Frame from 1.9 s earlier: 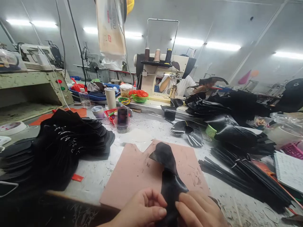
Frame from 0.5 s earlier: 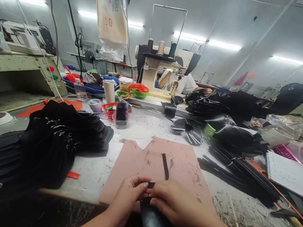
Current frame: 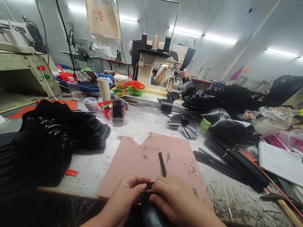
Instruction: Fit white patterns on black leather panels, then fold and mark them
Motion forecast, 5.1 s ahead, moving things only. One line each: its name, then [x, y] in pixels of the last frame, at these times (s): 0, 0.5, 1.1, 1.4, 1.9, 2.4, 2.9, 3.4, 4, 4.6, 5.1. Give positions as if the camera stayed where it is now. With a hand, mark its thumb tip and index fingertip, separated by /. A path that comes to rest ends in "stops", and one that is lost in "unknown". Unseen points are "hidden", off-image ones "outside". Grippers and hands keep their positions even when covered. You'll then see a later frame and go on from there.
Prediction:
black leather panel: [152, 210] [161, 221] outside outside outside outside outside [174, 226] outside outside [183, 225]
narrow black strip: [163, 169] [165, 169] [166, 169] [166, 168] [166, 169] [167, 166] [152, 163] [155, 170] [158, 170] [162, 172] [172, 171]
left hand: [150, 185]/[148, 180] [150, 188]/[152, 183] [151, 193]/[154, 184] [152, 194]/[154, 185] [154, 192]/[154, 187] [156, 194]/[156, 192] [154, 194]/[157, 198] [154, 194]/[157, 197] [155, 194]/[156, 200] [162, 195]/[159, 199] [172, 194]/[169, 196]
right hand: [153, 198]/[151, 200] [158, 197]/[159, 202] [161, 191]/[164, 199] [160, 192]/[164, 200] [161, 194]/[165, 200] [163, 191]/[166, 197] [165, 192]/[169, 199] [165, 188]/[167, 196] [166, 194]/[166, 195] [170, 192]/[171, 196] [179, 187]/[179, 191]

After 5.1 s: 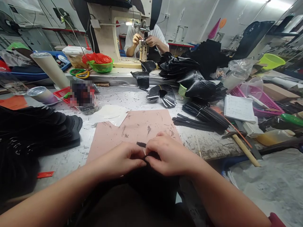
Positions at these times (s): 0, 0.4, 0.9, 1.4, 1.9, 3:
black leather panel: [152, 186] [156, 182] [154, 182] [153, 181] [150, 179] [150, 177]
narrow black strip: [143, 146] [151, 143] [153, 145] [153, 149] [155, 142] [156, 146]
left hand: [143, 165]/[141, 168] [146, 160]/[140, 165] [148, 162]/[144, 163] [153, 161]/[148, 160] [150, 159]/[151, 158] [155, 154]/[152, 152]
right hand: [150, 157]/[150, 160] [155, 155]/[158, 158] [156, 154]/[160, 158] [157, 154]/[161, 160] [161, 154]/[166, 159] [161, 151]/[164, 154]

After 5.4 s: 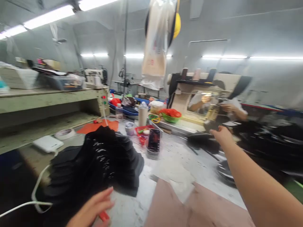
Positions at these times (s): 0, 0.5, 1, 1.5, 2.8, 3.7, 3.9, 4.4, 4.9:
black leather panel: hidden hidden [151, 179] outside outside outside outside outside outside
white pattern piece: hidden hidden hidden hidden [244, 196] outside outside outside outside

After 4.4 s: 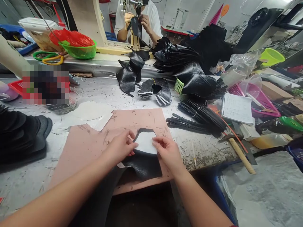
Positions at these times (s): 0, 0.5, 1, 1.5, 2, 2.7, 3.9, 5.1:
black leather panel: [128, 164] [128, 164] [128, 164] [128, 164] [124, 158] [114, 153] [117, 165] [113, 152]
white pattern piece: [145, 143] [145, 139] [146, 138] [136, 117] stops
white pattern piece: hidden hidden hidden hidden hidden [94, 129] [82, 150] [89, 187]
left hand: [138, 144]/[135, 140] [137, 141]/[137, 144] [137, 140]/[136, 145] [130, 150]/[134, 146] [123, 146]/[127, 136] [89, 138]/[91, 139] [80, 187]/[89, 175] [76, 187]/[68, 190]
right hand: [154, 142]/[152, 140] [153, 140]/[150, 138] [153, 138]/[150, 136] [139, 146]/[137, 132] [111, 119]/[109, 108] [97, 123]/[96, 124] [85, 151]/[102, 125] [99, 176]/[94, 177]

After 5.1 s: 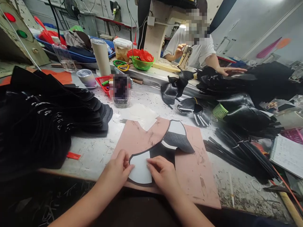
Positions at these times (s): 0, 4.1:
white pattern piece: [141, 168] [274, 150]
right hand: [150, 164]/[145, 162] [172, 157]/[162, 144]

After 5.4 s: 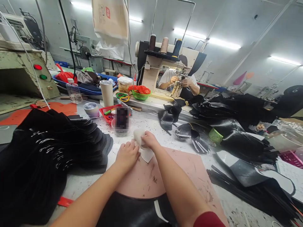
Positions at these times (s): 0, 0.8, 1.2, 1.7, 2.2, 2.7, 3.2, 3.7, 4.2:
white pattern piece: [141, 138] [164, 135] [162, 148] [164, 153] [171, 176] [246, 193] [210, 190] [213, 201] [195, 200]
white pattern piece: hidden hidden [147, 153] [135, 148] hidden hidden hidden hidden hidden
white pattern piece: hidden hidden hidden hidden [158, 183] [156, 157] [153, 149] stops
left hand: [138, 152]/[139, 150] [151, 148]/[149, 146] [142, 145]/[143, 147] [131, 142]/[131, 140] [155, 172]/[151, 174] [150, 150]/[149, 153] [187, 182]/[183, 179] [196, 182]/[187, 182] [188, 198]/[183, 188]
right hand: [139, 136]/[141, 135] [168, 137]/[170, 141] [169, 150]/[171, 150] [176, 153]/[177, 143] [180, 177]/[177, 170] [257, 204]/[260, 200] [211, 195]/[210, 190] [208, 195]/[210, 195] [206, 207]/[207, 207]

